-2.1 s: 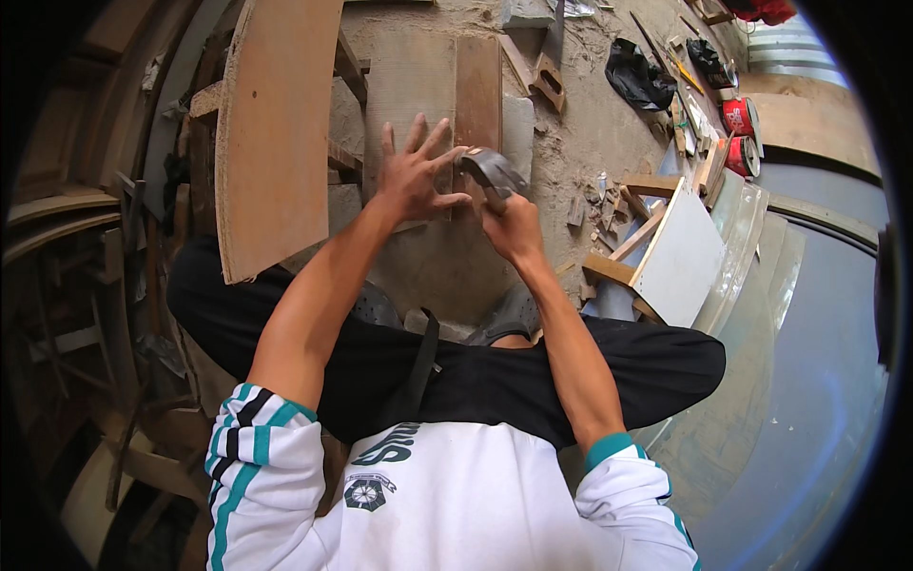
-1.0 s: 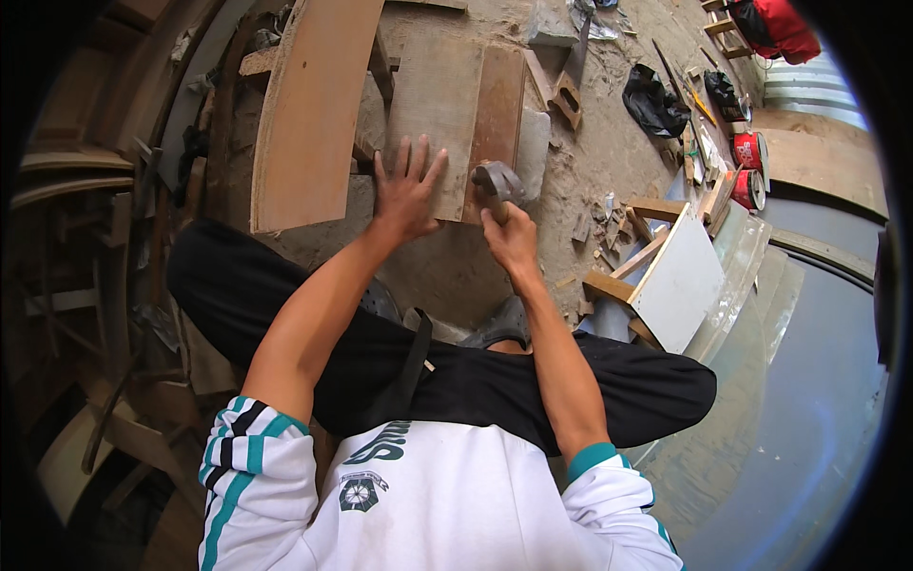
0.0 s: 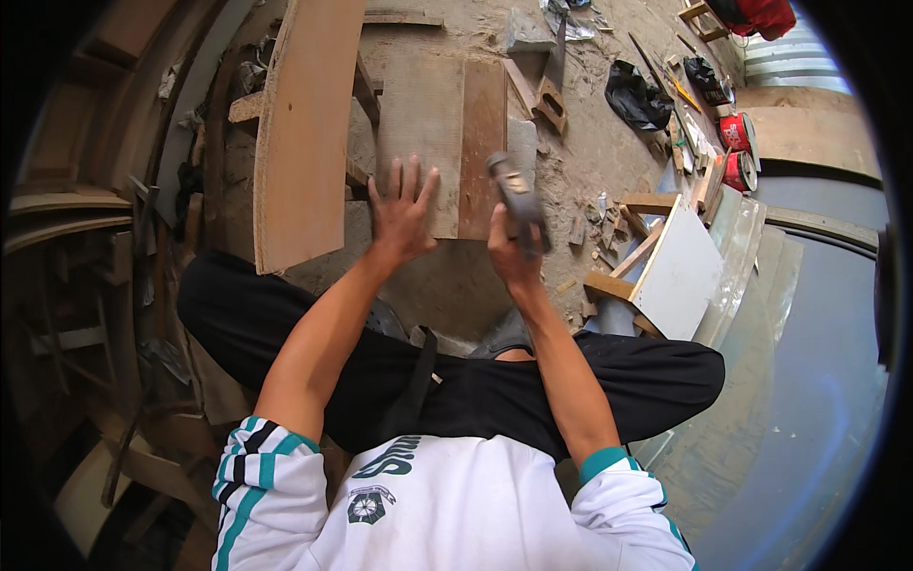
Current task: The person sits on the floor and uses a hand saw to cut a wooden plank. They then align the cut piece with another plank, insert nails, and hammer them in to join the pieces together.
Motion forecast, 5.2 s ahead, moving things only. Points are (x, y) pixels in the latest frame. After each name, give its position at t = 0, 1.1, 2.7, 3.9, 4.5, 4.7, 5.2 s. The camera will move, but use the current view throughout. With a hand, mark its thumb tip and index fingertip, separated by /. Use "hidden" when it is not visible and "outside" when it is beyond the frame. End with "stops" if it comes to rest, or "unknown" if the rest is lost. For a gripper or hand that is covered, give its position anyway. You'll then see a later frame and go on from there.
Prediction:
claw hammer with wooden handle: (518, 203) (494, 202) (511, 195) (516, 129) (518, 135) (513, 145) (510, 167)
right hand: (499, 211)/(500, 209) (488, 221)/(493, 220) (489, 200)/(497, 187) (493, 139)/(498, 127) (495, 143)/(501, 131) (491, 151)/(500, 143) (488, 165)/(500, 155)

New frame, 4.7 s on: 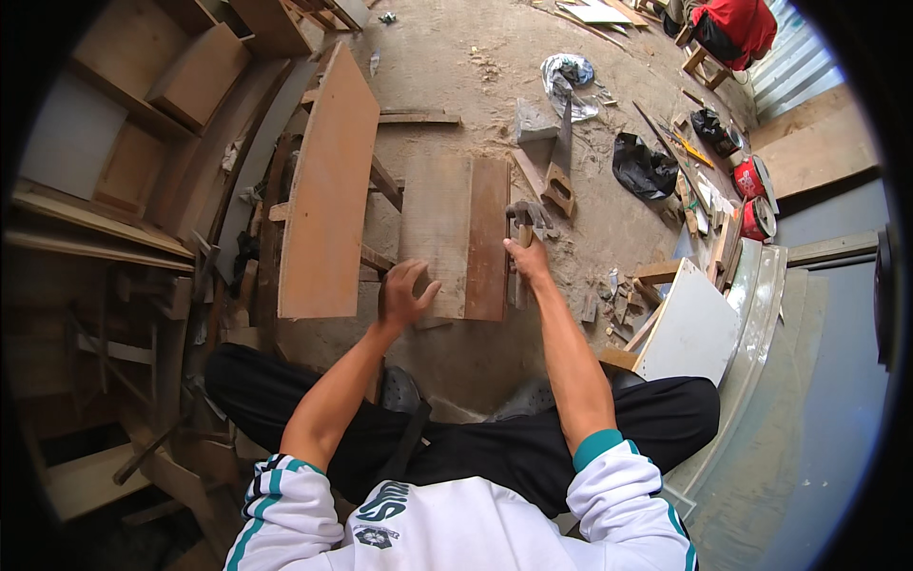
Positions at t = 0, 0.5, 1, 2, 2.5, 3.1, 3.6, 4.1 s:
claw hammer with wooden handle: (525, 233) (524, 254) (518, 284) (497, 300) (504, 295) (512, 281) (521, 273) (518, 246)
wooden frame with plywood panels and brown plank: (438, 236) (437, 232) (438, 241) (390, 249) (393, 248) (427, 269) (429, 274) (431, 280)
left hand: (437, 288)/(424, 262) (390, 253)/(367, 259) (381, 226)/(355, 230) (309, 234)/(306, 247) (316, 242)/(313, 255) (355, 263)/(351, 269) (363, 283)/(359, 289) (361, 292)/(358, 298)
right hand: (503, 241)/(514, 232) (503, 253)/(516, 243) (498, 280)/(508, 267) (471, 299)/(487, 295) (478, 291)/(489, 298) (492, 291)/(490, 291) (505, 265)/(502, 277) (502, 241)/(497, 250)

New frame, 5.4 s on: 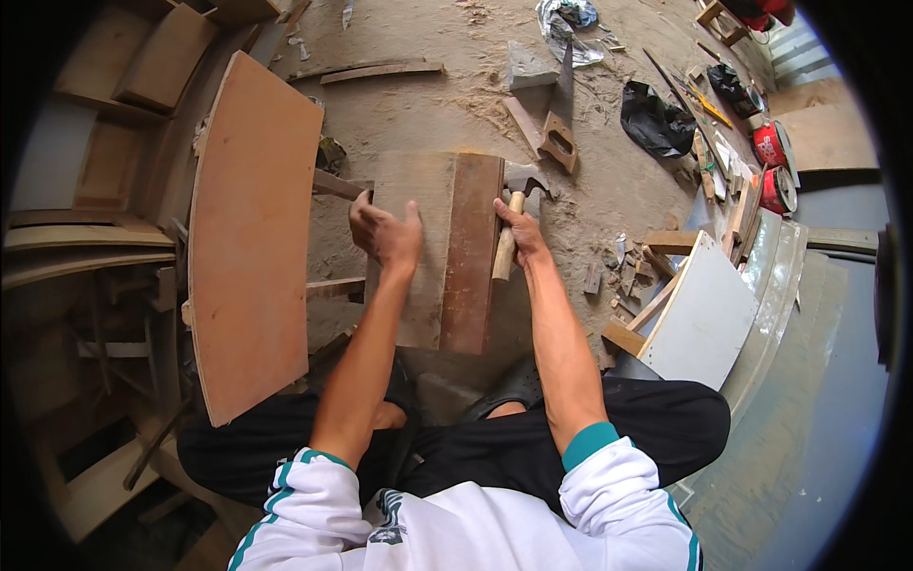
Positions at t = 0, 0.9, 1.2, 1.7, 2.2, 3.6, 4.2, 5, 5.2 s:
claw hammer with wooden handle: (515, 211) (517, 214) (522, 210) (521, 183) (519, 174) (552, 304) stops
wooden frame with plywood panels and brown plank: (419, 250) (417, 253) (419, 251) (419, 251) (419, 250) (411, 246) (402, 238) stops
left hand: (419, 198)/(368, 189) (480, 159)/(462, 160) (508, 156)/(465, 162) (504, 166)/(470, 171) (502, 165)/(474, 167) (500, 214)/(476, 167) (552, 220)/(553, 176) (563, 213)/(556, 181) (562, 210)/(555, 180)
right hand: (497, 202)/(492, 209) (498, 211)/(498, 216) (502, 201)/(505, 205) (496, 189)/(500, 190) (494, 185)/(499, 185) (544, 299)/(560, 295) (587, 238)/(588, 233) (658, 147)/(664, 142) (638, 161)/(640, 162)

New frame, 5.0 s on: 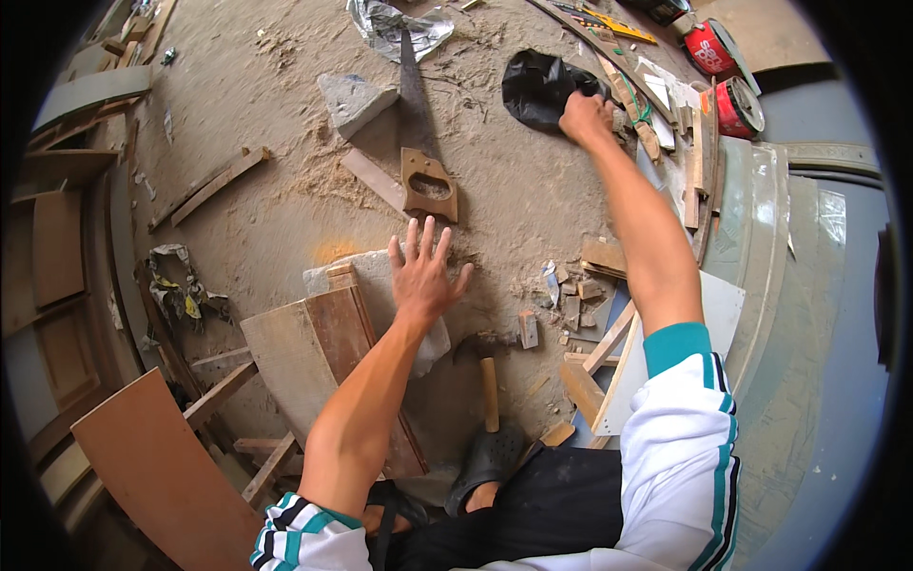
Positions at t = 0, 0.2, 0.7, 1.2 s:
right hand: (570, 114)/(577, 102) (549, 143)/(552, 141) (538, 150)/(530, 118) (539, 111)/(538, 114)

